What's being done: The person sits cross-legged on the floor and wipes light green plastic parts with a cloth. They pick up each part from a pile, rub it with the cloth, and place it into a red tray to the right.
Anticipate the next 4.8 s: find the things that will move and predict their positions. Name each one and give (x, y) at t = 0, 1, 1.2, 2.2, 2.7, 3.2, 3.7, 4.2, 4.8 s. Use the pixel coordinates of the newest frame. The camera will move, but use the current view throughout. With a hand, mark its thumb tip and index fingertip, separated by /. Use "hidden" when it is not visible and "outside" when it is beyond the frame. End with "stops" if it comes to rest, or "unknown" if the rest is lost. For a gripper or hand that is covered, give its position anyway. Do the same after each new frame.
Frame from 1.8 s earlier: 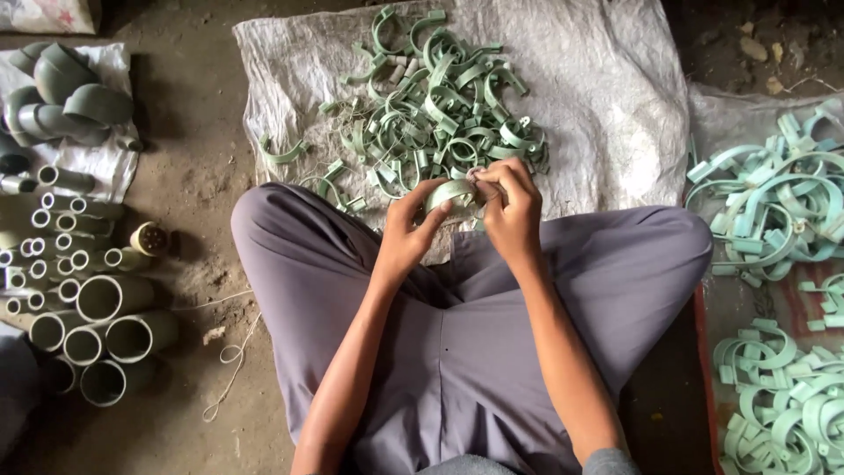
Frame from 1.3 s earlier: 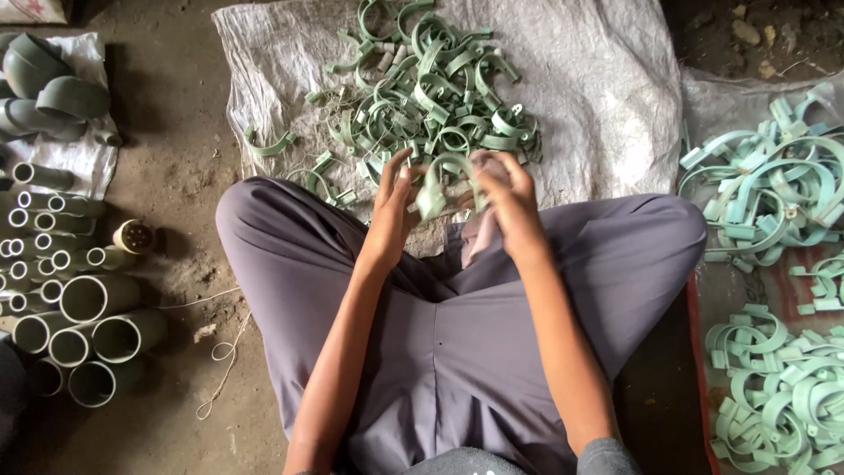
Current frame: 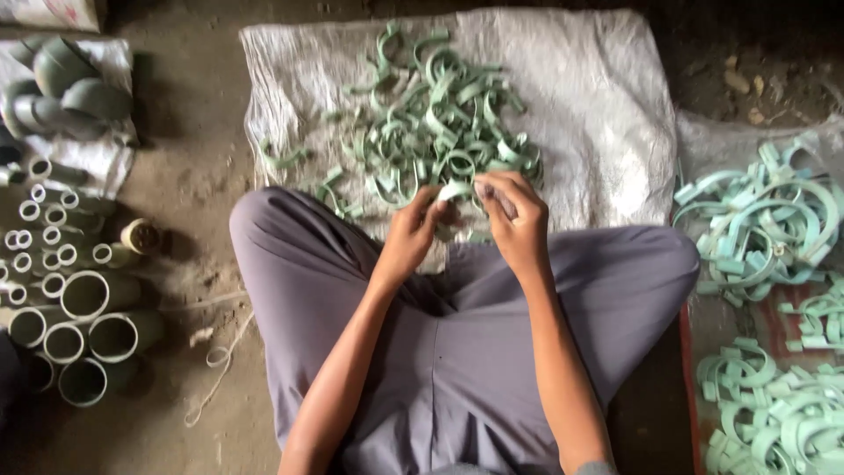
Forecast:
light green plastic pipe clamp: (455, 193) (450, 208) (457, 230) (464, 284) (469, 278) (461, 267) (481, 264) (476, 227) (471, 194)
small pinkish cloth: (496, 199) (508, 213) (514, 243) outside (540, 408) (527, 322) (521, 278) (476, 238) (494, 201)
left hand: (448, 202)/(458, 193) (431, 223)/(438, 197) (431, 239)/(445, 215) (438, 300)/(445, 279) (437, 298)/(446, 277) (428, 285)/(440, 266) (464, 263)/(476, 251) (453, 221)/(460, 208) (447, 205)/(461, 185)
right hand: (482, 187)/(475, 177) (530, 190)/(530, 172) (512, 226)/(512, 197) outside/(520, 427) (559, 387)/(543, 328) (517, 310)/(525, 277) (510, 253)/(497, 246) (471, 234)/(462, 224) (491, 190)/(482, 182)

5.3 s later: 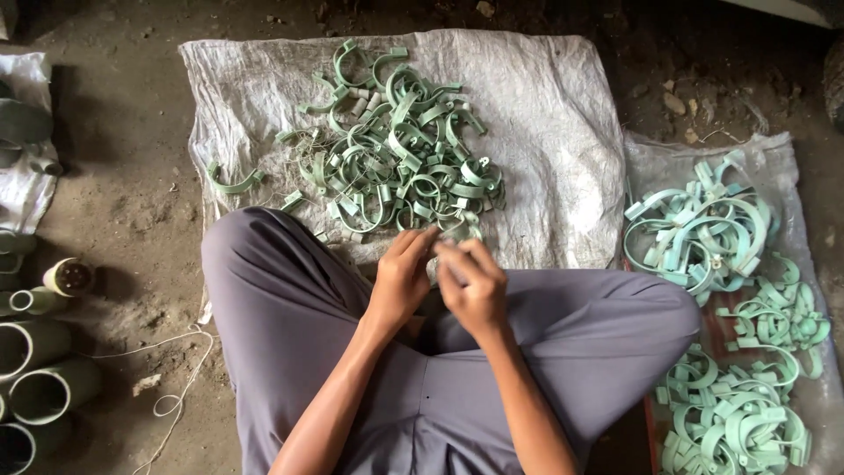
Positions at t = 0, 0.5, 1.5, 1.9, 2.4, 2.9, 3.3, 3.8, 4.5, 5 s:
small pinkish cloth: (451, 264) (475, 251) (486, 240) (513, 242) (488, 259) (471, 266) (465, 272) (477, 262) (475, 260) (463, 258)
left hand: (426, 244)/(439, 231) (430, 249)/(436, 234) (445, 250)/(445, 229) (434, 244)/(429, 222) (450, 255)/(446, 235) (449, 256)/(441, 233) (450, 257)/(444, 235) (450, 257)/(449, 235) (447, 255)/(444, 233) (442, 253)/(440, 232)
right hand: (444, 254)/(435, 252) (472, 241)/(463, 233) (488, 233)/(488, 218) (522, 236)/(532, 224) (483, 243)/(482, 236) (474, 237)/(479, 228) (463, 245)/(464, 239) (473, 245)/(473, 239) (466, 239)/(464, 239) (462, 245)/(455, 248)

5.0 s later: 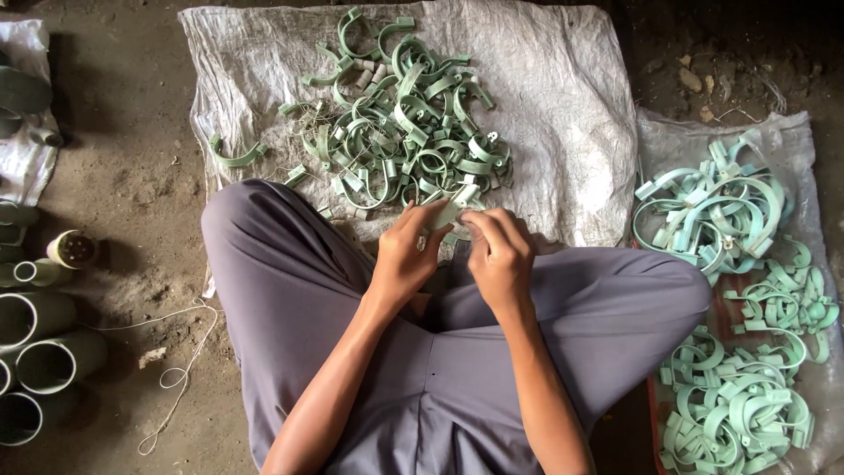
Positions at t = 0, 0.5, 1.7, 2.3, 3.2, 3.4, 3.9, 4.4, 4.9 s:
small pinkish cloth: (472, 230) (485, 237) (462, 216) (460, 234) (467, 225) (466, 229) (464, 224) (467, 231) (471, 227)
left hand: (450, 225)/(448, 203) (448, 226)/(451, 205) (423, 229)/(450, 218) (421, 230)/(448, 219) (445, 231)/(452, 222) (445, 230)/(452, 221) (437, 229)/(451, 222) (452, 235)/(451, 229) (441, 227)/(441, 209)
right hand: (471, 216)/(463, 219) (488, 211)/(480, 211) (469, 217)/(465, 205) (481, 210)/(465, 213) (483, 206)/(470, 213) (483, 208)/(470, 215) (481, 207)/(465, 214) (487, 209)/(470, 218) (496, 209)/(493, 204)

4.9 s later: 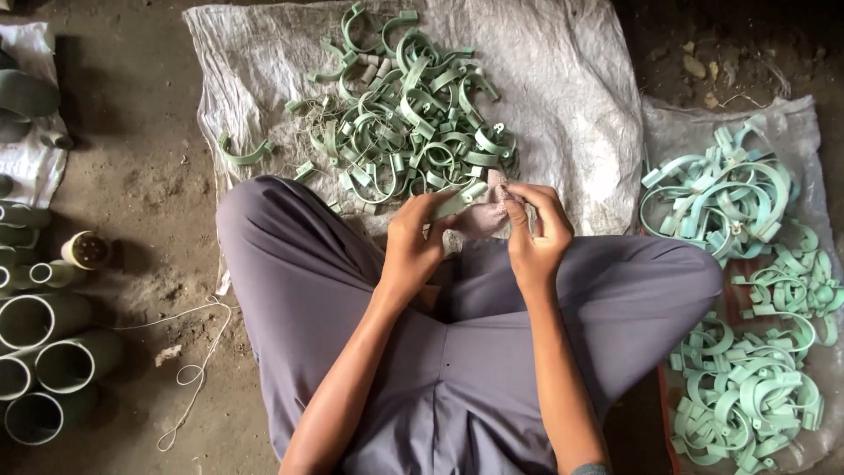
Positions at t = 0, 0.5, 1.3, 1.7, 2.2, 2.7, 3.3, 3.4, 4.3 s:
light green plastic pipe clamp: (458, 202) (460, 204) (472, 213) (466, 208) (460, 202) stops
small pinkish cloth: (485, 212) (485, 218) (504, 225) (497, 223) (505, 210) (501, 220) stops

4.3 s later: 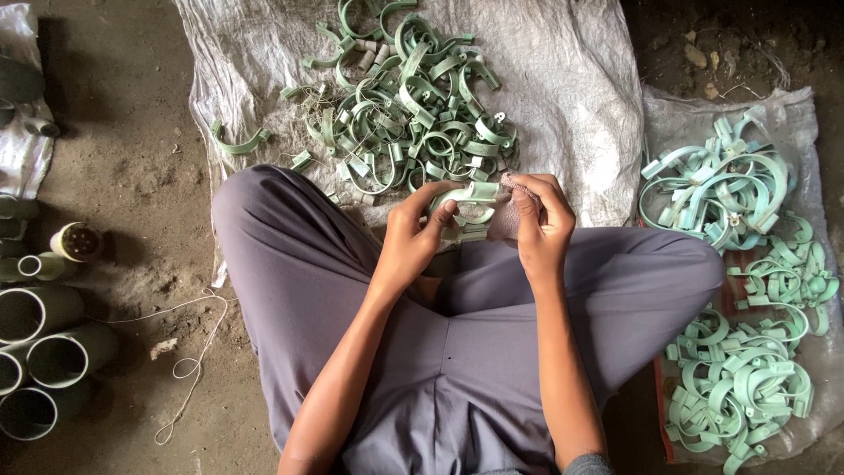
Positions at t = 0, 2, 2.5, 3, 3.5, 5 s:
light green plastic pipe clamp: (466, 197) (476, 192) (461, 187) (459, 192) (439, 181) (469, 202)
small pinkish cloth: (509, 210) outside (499, 205) (471, 218) (482, 216) (499, 204)
left hand: (453, 200)/(460, 183) (446, 195)/(453, 176) (451, 197)/(452, 174) (461, 208)/(459, 185) (439, 198)/(434, 170) (475, 218)/(476, 190)
right hand: (519, 186)/(511, 177) (786, 458)/(744, 443) (504, 190)/(496, 173) (478, 197)/(467, 185) (485, 201)/(473, 185) (502, 183)/(505, 161)

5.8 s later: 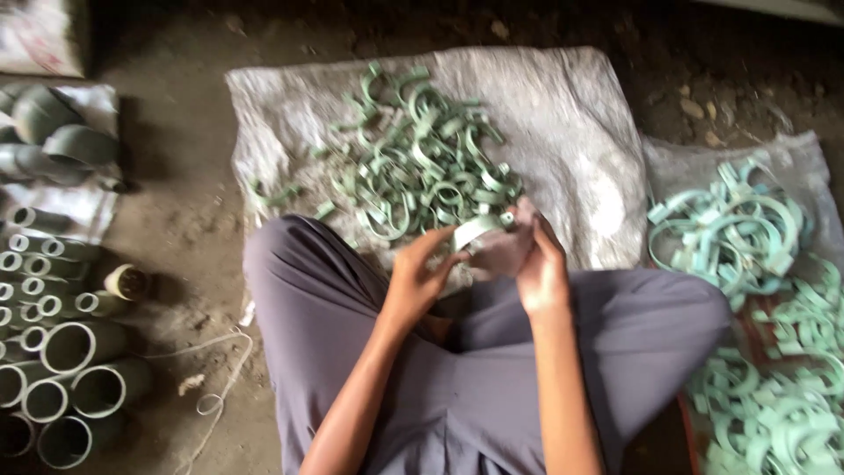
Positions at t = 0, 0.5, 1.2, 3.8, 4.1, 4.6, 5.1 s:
light green plastic pipe clamp: (479, 231) (466, 240) (463, 243) (466, 238) (460, 232) (460, 249) (468, 239)
small pinkish cloth: (508, 244) (483, 236) (469, 258) (571, 360) (503, 244) (473, 277) (481, 278)
left hand: (463, 256)/(456, 228) (464, 257)/(465, 235) (462, 258)/(465, 240) (458, 253)/(454, 229) (450, 243)/(441, 220) (460, 256)/(463, 236) (462, 258)/(469, 242)
right hand: (534, 218)/(525, 202) (487, 233)/(490, 200) (487, 239)/(476, 213) (576, 296)/(565, 290) (526, 226)/(518, 213) (476, 248)/(462, 241) (486, 247)/(470, 237)

